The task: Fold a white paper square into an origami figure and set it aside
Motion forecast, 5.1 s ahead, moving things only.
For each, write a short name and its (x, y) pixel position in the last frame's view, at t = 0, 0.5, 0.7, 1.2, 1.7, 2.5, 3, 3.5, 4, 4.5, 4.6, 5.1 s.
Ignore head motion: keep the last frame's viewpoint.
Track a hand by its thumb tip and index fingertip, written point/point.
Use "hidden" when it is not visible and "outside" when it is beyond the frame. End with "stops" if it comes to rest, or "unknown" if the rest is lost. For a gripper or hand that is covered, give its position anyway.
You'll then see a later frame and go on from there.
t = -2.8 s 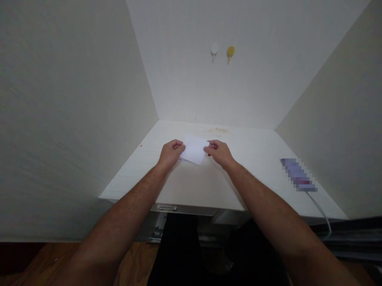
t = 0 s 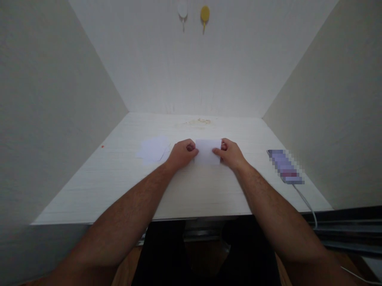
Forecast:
white paper square: (208, 153) (205, 146) (204, 145) (205, 142) (204, 139) (202, 144) (203, 145) (202, 145) (203, 145) (202, 145) (202, 146) (199, 150)
left hand: (197, 151)/(194, 151) (197, 148)/(191, 147) (196, 148)/(190, 146) (196, 147)/(194, 146) (198, 140)/(193, 139) (198, 143)/(194, 144) stops
right hand: (213, 150)/(215, 147) (217, 147)/(216, 143) (215, 155)/(214, 144) (212, 148)/(215, 148) (210, 142)/(215, 143) (209, 144)/(211, 141) (209, 144)/(212, 144) (209, 144)/(212, 144) (209, 143)/(212, 144) (210, 143)/(212, 144) (210, 143)/(212, 144) (204, 152)/(206, 154)

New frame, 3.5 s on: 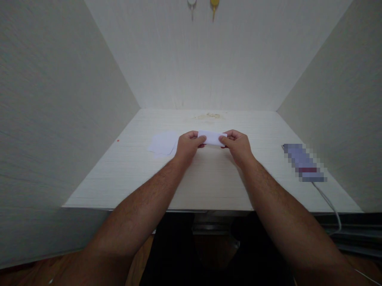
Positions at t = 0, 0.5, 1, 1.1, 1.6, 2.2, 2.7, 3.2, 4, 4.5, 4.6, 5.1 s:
white paper square: (212, 138) (212, 138) (212, 139) (212, 139) (208, 144) (212, 149) (212, 153) (215, 150) (223, 142) (220, 140) (219, 140) (218, 147)
left hand: (207, 137)/(204, 138) (207, 137)/(204, 138) (206, 137)/(203, 138) (206, 137)/(203, 138) (207, 137)/(205, 137) (214, 141)/(209, 142) (212, 137)/(210, 142) (214, 140)/(212, 146) (215, 146)/(214, 151) (213, 142)/(212, 145) (212, 142)/(210, 146) (209, 146)/(209, 149)
right hand: (219, 137)/(221, 137) (219, 137)/(222, 137) (220, 136)/(222, 138) (220, 136)/(221, 137) (213, 145)/(216, 147) (216, 139)/(219, 141) (215, 139)/(218, 144) (220, 136)/(221, 140) (231, 130)/(232, 134) (229, 130)/(230, 134) (225, 133)/(227, 133) (222, 137)/(219, 139)

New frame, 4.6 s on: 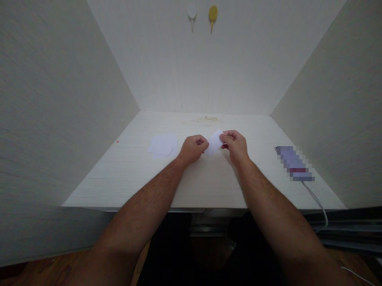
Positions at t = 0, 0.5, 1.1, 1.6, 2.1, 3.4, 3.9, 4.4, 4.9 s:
left hand: (208, 144)/(207, 147) (206, 148)/(206, 150) (207, 142)/(203, 142) (207, 145)/(204, 143) (206, 142)/(206, 140) (210, 145)/(208, 139) (209, 144)/(207, 142) stops
right hand: (220, 135)/(223, 135) (218, 139)/(216, 141) (211, 144)/(216, 147) (213, 144)/(211, 144) (214, 144)/(209, 139) (213, 141)/(214, 141) stops

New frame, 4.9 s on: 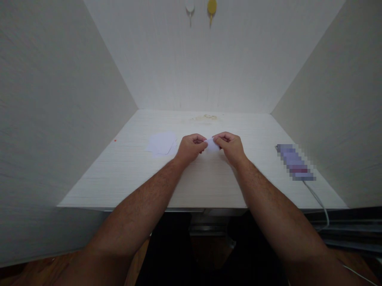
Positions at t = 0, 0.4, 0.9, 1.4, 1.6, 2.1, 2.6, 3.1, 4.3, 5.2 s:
left hand: (209, 144)/(207, 143) (206, 145)/(205, 145) (207, 144)/(205, 144) (209, 145)/(206, 145) (208, 144)/(205, 144) (205, 140)/(203, 143) (205, 138)/(204, 141) (209, 144)/(208, 145) (203, 136)/(202, 140) (206, 136)/(206, 135)
right hand: (214, 138)/(214, 140) (213, 138)/(213, 141) (212, 139)/(215, 141) (214, 137)/(215, 141) (213, 139)/(215, 143) (209, 142)/(214, 148) (213, 139)/(214, 143) (210, 145)/(212, 149) (211, 140)/(213, 146) (212, 142)/(215, 144)

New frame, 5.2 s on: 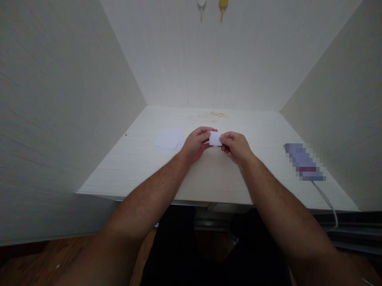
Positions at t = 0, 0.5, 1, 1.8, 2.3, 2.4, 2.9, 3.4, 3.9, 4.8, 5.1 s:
white paper square: (215, 139) (214, 139) (213, 138) (216, 140) (215, 142) (216, 143) (213, 144) stops
left hand: (213, 132)/(213, 131) (212, 129)/(211, 131) (209, 129)/(209, 130) (214, 137)/(213, 138) stops
right hand: (219, 138)/(222, 140) (217, 141)/(220, 139) (215, 140)/(219, 139) (225, 130)/(228, 137) (221, 137)/(222, 140) (220, 138)/(222, 140) (218, 141)/(214, 137) (217, 142)/(212, 136) (219, 141)/(214, 136) (216, 143)/(217, 142) (215, 142)/(217, 141)

